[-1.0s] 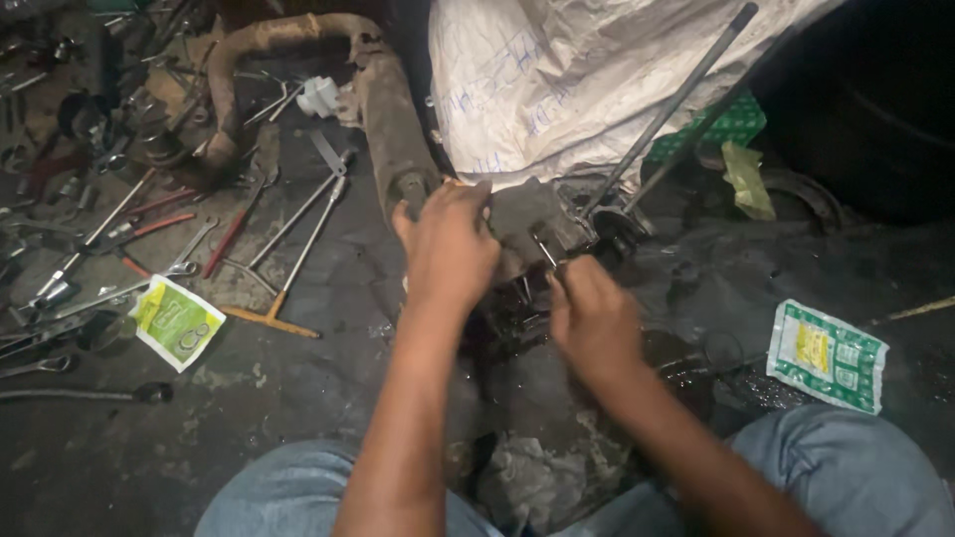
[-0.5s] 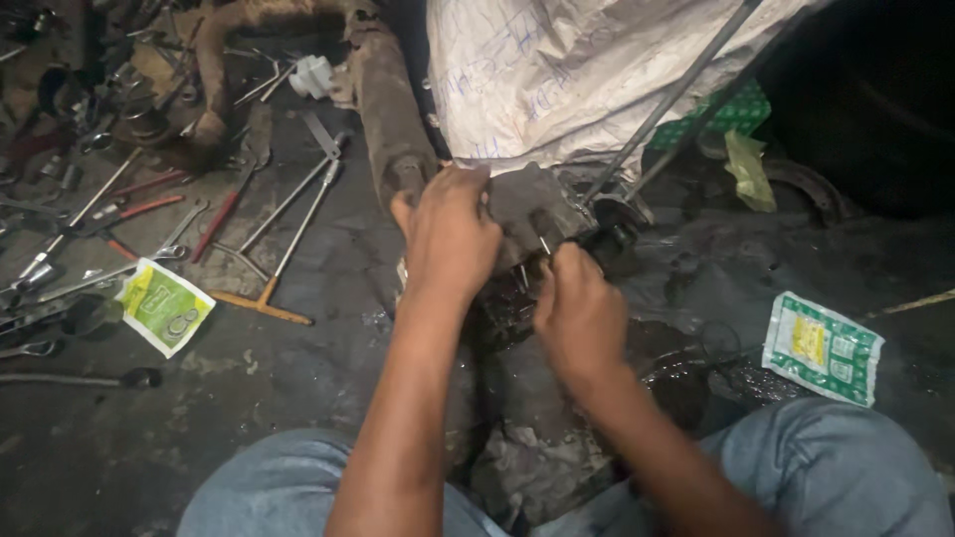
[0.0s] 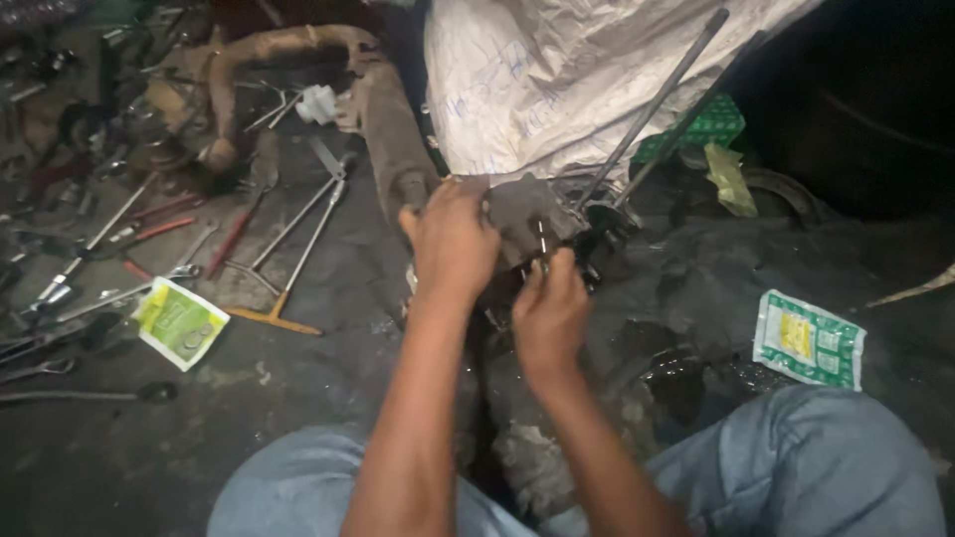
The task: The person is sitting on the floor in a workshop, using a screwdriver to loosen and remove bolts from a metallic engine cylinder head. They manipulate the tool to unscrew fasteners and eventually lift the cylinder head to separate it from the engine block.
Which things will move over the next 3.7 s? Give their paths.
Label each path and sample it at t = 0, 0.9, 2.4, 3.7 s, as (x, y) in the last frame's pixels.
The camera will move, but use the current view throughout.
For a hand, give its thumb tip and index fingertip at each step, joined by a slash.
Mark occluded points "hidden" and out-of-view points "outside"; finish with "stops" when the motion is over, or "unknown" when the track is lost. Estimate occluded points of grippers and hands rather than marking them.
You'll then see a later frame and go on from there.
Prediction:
green-handled screwdriver: (546, 261) (547, 253) (613, 235) hidden
left hand: (478, 209)/(482, 181) (474, 217)/(482, 184) (479, 208)/(485, 184) (678, 410)/(676, 386)
right hand: (534, 261)/(546, 260) (546, 266)/(553, 259) (593, 227)/(605, 221) outside

